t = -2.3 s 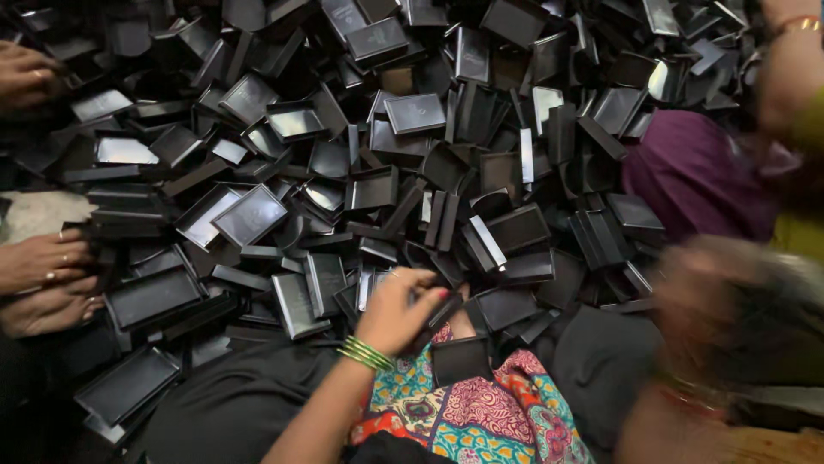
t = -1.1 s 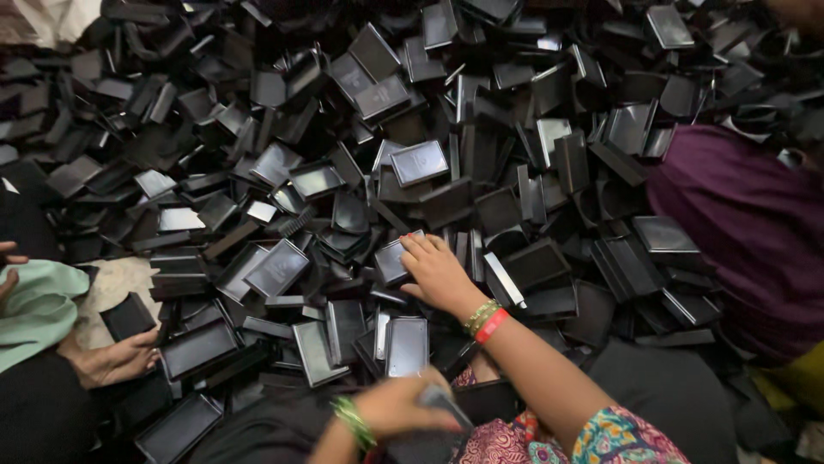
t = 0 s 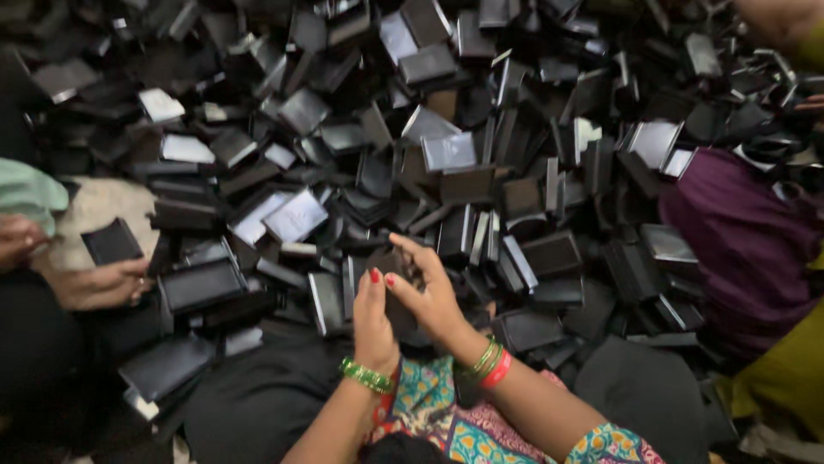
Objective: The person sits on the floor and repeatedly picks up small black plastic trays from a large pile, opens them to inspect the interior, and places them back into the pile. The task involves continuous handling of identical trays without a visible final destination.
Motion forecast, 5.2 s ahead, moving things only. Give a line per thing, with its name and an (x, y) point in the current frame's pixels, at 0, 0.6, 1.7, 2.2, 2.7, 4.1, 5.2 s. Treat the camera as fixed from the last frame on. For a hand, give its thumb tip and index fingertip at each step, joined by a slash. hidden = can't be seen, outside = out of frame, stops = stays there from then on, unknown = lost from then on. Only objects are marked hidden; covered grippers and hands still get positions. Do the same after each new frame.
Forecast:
black plastic tray: (386, 286) (416, 297) hidden hidden hidden hidden hidden
black plastic tray lid: (403, 286) (430, 293) hidden hidden hidden hidden hidden
black plastic tray: hidden hidden (464, 208) (486, 263) (407, 293) (409, 314) (431, 305)
left hand: (372, 280)/(392, 267) (422, 291)/(414, 286) (421, 213)/(403, 197) (412, 207)/(400, 205) (377, 273)/(376, 276) (396, 283)/(394, 275) (438, 313)/(427, 297)
right hand: (389, 280)/(396, 238) (437, 262)/(443, 265) (430, 247)/(450, 207) (492, 266)/(502, 241) (474, 290)/(493, 246) (430, 293)/(419, 282) (455, 279)/(438, 277)

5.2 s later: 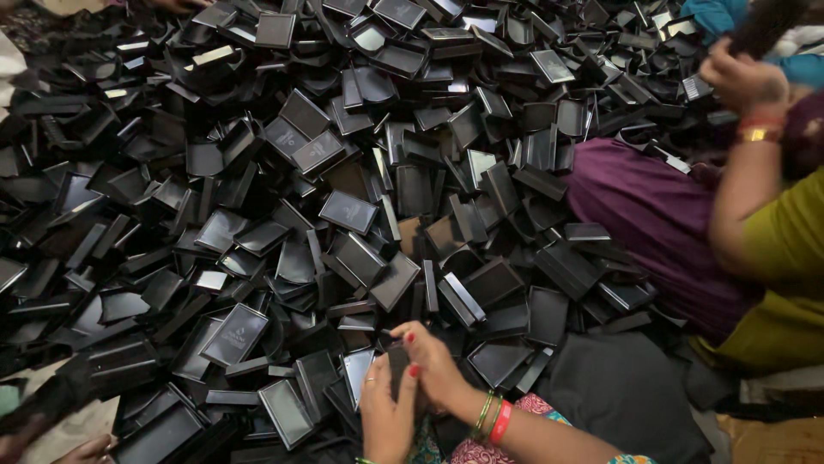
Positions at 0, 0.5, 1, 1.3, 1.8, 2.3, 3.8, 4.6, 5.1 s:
black plastic tray: (400, 367) (411, 362) (456, 321) hidden hidden hidden hidden hidden hidden
black plastic tray: hidden hidden hidden hidden (463, 274) (545, 268) (484, 331) (462, 334) (458, 341)
black plastic tray: hidden hidden hidden hidden (401, 311) (348, 285) hidden hidden hidden
left hand: (409, 372)/(397, 359) (418, 380)/(407, 373) (429, 391)/(422, 377) (405, 377)/(396, 365) (400, 330)/(386, 317) (322, 295)/(315, 281) (370, 301)/(330, 262) (315, 178)/(268, 186) (338, 179)/(310, 175)
right hand: (410, 334)/(399, 336) (418, 322)/(421, 336) (471, 286)/(456, 286) (652, 250)/(601, 263) (451, 319)/(439, 286) (545, 268)/(564, 238) (478, 302)/(463, 285) (459, 317)/(447, 304) (458, 323)/(448, 311)

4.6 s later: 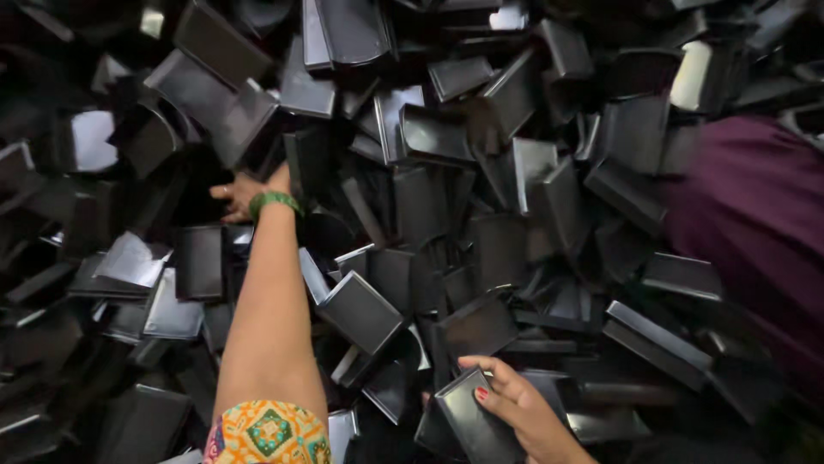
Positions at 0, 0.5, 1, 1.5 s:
black plastic tray: (479, 418) (473, 418) (460, 415) (467, 428)
left hand: (284, 150)/(218, 163) (316, 153)/(278, 143) (326, 154)/(312, 141) (440, 228)/(441, 214)

